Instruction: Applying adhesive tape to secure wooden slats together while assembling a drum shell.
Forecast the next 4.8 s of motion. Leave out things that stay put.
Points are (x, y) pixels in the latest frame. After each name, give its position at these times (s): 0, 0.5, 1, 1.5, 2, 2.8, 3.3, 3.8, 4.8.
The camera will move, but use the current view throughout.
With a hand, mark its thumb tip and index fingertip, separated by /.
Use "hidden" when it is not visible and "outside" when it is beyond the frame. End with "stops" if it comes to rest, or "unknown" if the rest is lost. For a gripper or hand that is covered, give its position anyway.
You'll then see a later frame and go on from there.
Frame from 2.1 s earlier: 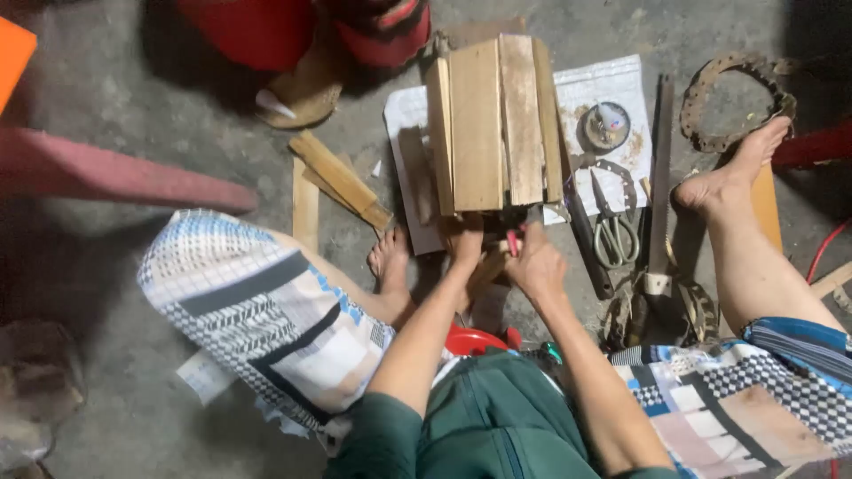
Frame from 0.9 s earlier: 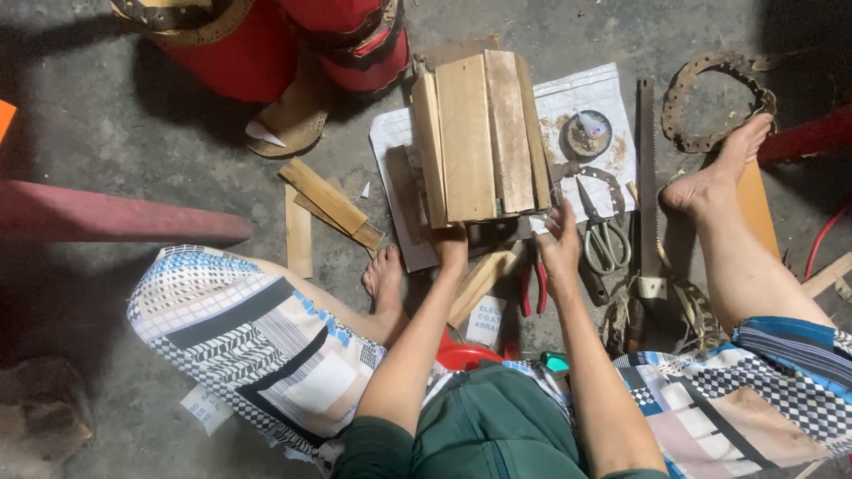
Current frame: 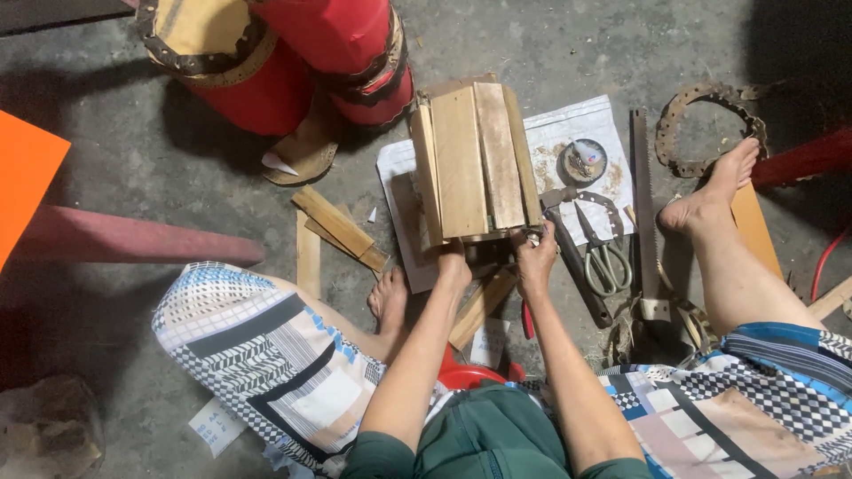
wooden slat drum shell: (475, 165) (483, 158) (483, 161) (487, 159) (492, 163) (484, 166) (497, 169) stops
orange sheet: (27, 176) (27, 176) (27, 176) (27, 176) (27, 176) (27, 176) (27, 176) outside (480, 258)
left hand: (469, 227)/(459, 240) (453, 222)/(449, 238) (451, 230)/(452, 230) (452, 238)/(457, 231) (448, 192)/(425, 178) (481, 197)/(430, 189) (380, 182)/(349, 183) (150, 247)/(143, 237) (394, 280)/(357, 220)
right hand: (511, 230)/(528, 222) (509, 223)/(522, 221) (519, 246)/(522, 241) (521, 239)/(530, 240) (526, 248)/(534, 230) (524, 187)/(543, 145) (530, 187)/(545, 149) (577, 165)/(574, 156) (513, 278)/(521, 237)

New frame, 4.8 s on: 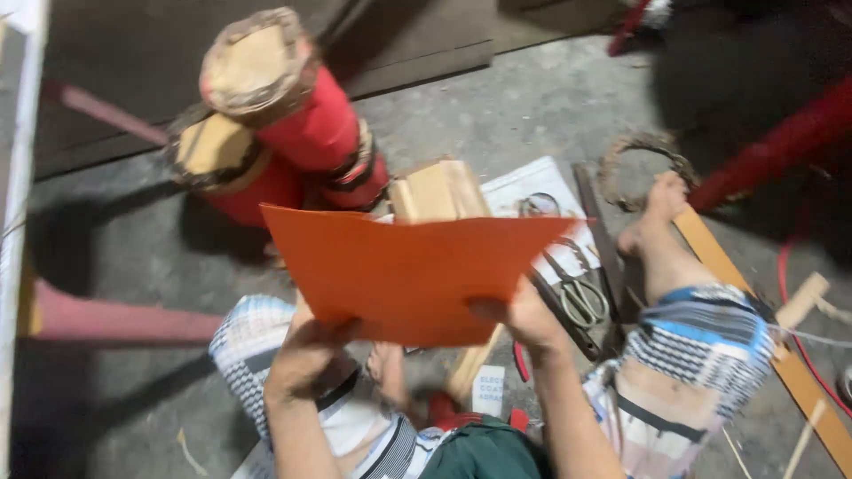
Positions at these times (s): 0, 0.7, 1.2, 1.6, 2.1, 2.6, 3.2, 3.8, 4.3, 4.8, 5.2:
wooden slat drum shell: (437, 194) (437, 194) (437, 194) (437, 194) (437, 194) (437, 194) (437, 194) (444, 231) (448, 235) (441, 228) (436, 223)
orange sheet: (413, 274) (322, 194) (312, 218) (316, 215) (409, 195) (479, 243) (657, 226) (607, 249) (617, 265) (605, 282) (554, 289)
left hand: (367, 318)/(333, 274) (340, 300)/(329, 251) (385, 299)/(368, 263) (372, 266)/(402, 261) (411, 274)/(402, 226) (407, 263)/(412, 229) (446, 316)/(406, 315) (445, 290)/(444, 299) (446, 278)/(441, 301) (433, 304)/(429, 304) (431, 290)/(431, 289)
right hand: (469, 305)/(472, 271) (401, 328)/(427, 240) (390, 334)/(391, 277) (413, 317)/(430, 236) (443, 296)/(463, 224) (516, 247)/(514, 219) (656, 227)/(690, 261) (614, 263)/(636, 263) (633, 277)/(651, 275) (629, 292)/(646, 286) (571, 291)/(590, 289)

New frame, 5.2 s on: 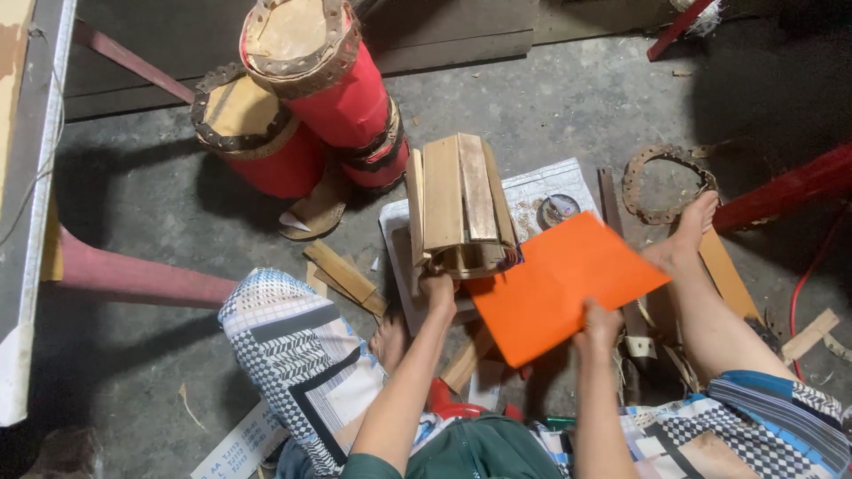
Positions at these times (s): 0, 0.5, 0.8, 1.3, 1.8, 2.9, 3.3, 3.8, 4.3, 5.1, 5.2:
wooden slat drum shell: (461, 205) (454, 209) (458, 212) (458, 214) (458, 213) (455, 228) (456, 226) (456, 221) (448, 217) (441, 218) (439, 217)
orange sheet: (566, 286) (523, 247) (523, 240) (529, 231) (524, 231) (517, 228) (505, 218) (414, 258) (400, 259) (389, 261) (388, 261)
left hand: (442, 272)/(442, 271) (448, 287)/(438, 287) (438, 280)/(433, 285) (445, 287)/(441, 289) (440, 284)/(438, 281) (439, 286)/(435, 300) (434, 295)/(440, 297) (442, 285)/(438, 292) (418, 307)/(395, 293) (399, 223)/(402, 237) (408, 229)/(404, 234)
right hand: (584, 290)/(603, 290) (517, 260)/(502, 261) (508, 261)/(492, 260) (518, 279)/(528, 275) (492, 296)/(490, 286) (532, 252)/(537, 242) (516, 259)/(516, 243) (498, 298)/(504, 242) (500, 271)/(506, 245) stops

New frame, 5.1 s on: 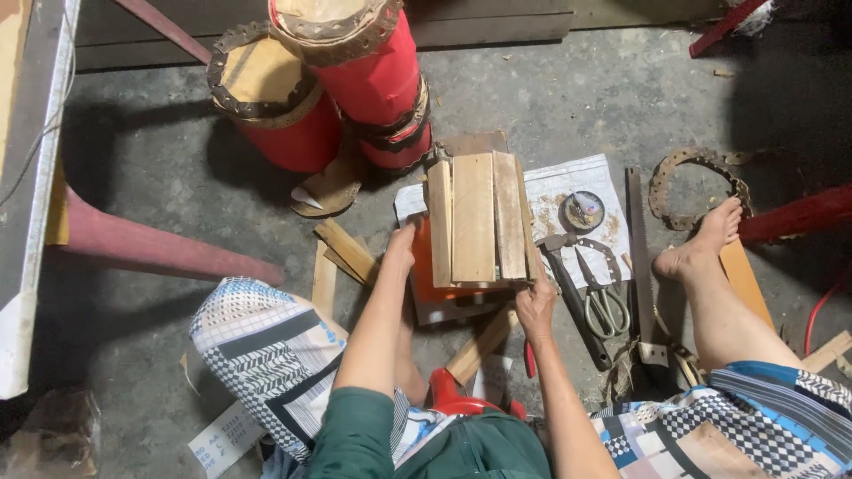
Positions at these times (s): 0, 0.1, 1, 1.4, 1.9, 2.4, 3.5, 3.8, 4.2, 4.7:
wooden slat drum shell: (481, 221) (481, 220) (491, 236) (502, 236) (498, 240) (497, 238) (482, 238) stops
orange sheet: (425, 266) (420, 264) (430, 264) (431, 276) (431, 276) (431, 276) (424, 233) (422, 234) (449, 309) (460, 305)
loose wooden slat: hidden hidden (426, 203) (426, 203) (426, 208) (428, 223) hidden hidden hidden hidden
left hand: (416, 213)/(417, 226) (423, 219)/(418, 224) (417, 217)/(411, 213) (412, 234)/(397, 213) (413, 223)/(416, 195) (438, 249)/(419, 209) (425, 238)/(422, 241) (426, 237)/(406, 255) (423, 242)/(432, 253) (425, 226)/(430, 234)
right hand: (518, 278)/(527, 250) (520, 278)/(526, 250) (529, 284)/(529, 270) (543, 299)/(539, 290) (543, 302)/(537, 295) (536, 307)/(533, 301) (515, 292)/(532, 272) (515, 292)/(531, 270) (511, 294)/(534, 269) (562, 283)/(537, 270)

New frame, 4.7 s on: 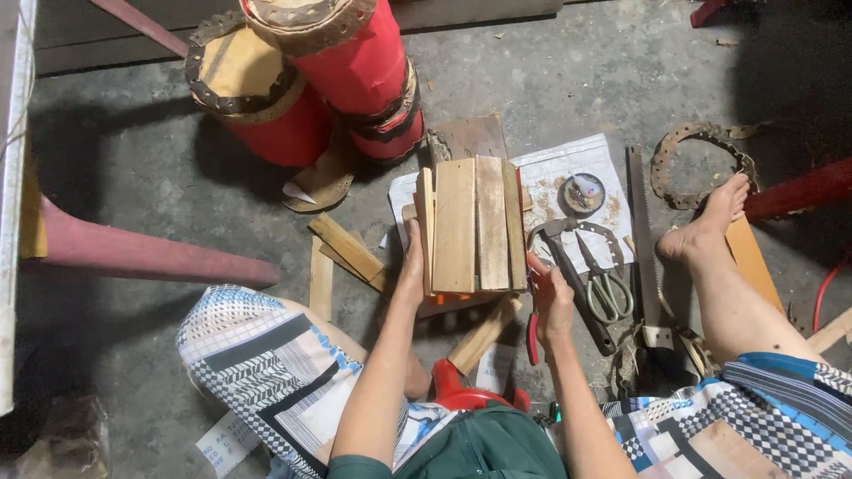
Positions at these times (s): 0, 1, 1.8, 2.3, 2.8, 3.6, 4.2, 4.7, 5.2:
wooden slat drum shell: (471, 226) (478, 224) (485, 197) (482, 205) (478, 206) stops
orange sheet: (446, 298) (447, 279) (454, 250) (421, 171) (421, 179) (421, 185) (442, 279) (539, 216) (539, 213)
left hand: (412, 215)/(420, 224) (419, 208)/(427, 216) (428, 177)/(427, 187) (429, 194)/(425, 202) (427, 193)/(429, 215) (423, 201)/(433, 202) (427, 187)/(421, 212) (425, 206)/(422, 207) (437, 207)/(423, 205)
right hand: (556, 268)/(532, 255) (531, 232)/(525, 216) (527, 188)/(514, 213) (532, 214)/(530, 198) (517, 221)/(527, 198) (514, 225)/(532, 195) (531, 216)/(530, 200) (552, 231)/(558, 230) (547, 232)/(549, 229)

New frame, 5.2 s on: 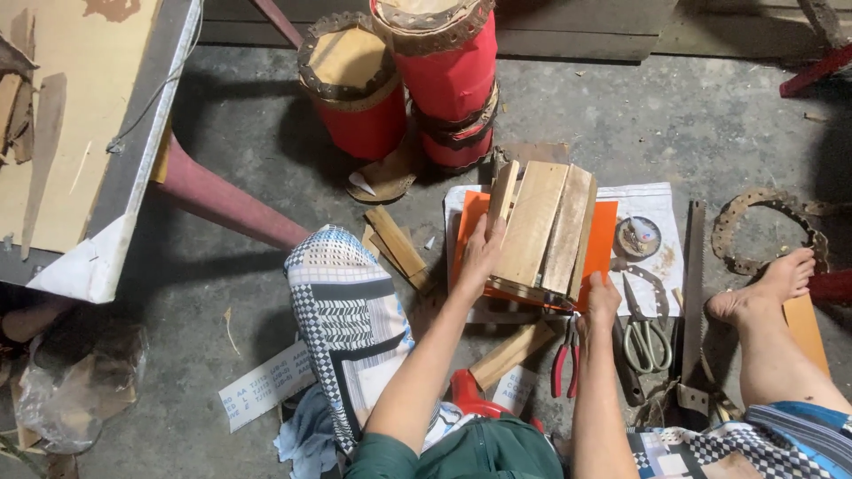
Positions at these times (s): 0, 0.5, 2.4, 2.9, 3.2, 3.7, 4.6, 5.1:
left hand: (502, 219)/(485, 216) (518, 232)/(484, 212) (517, 247)/(483, 222) (520, 243)/(479, 225) (519, 242)/(478, 226) (502, 238)/(490, 244) (541, 257)/(488, 228) (522, 251)/(469, 237)

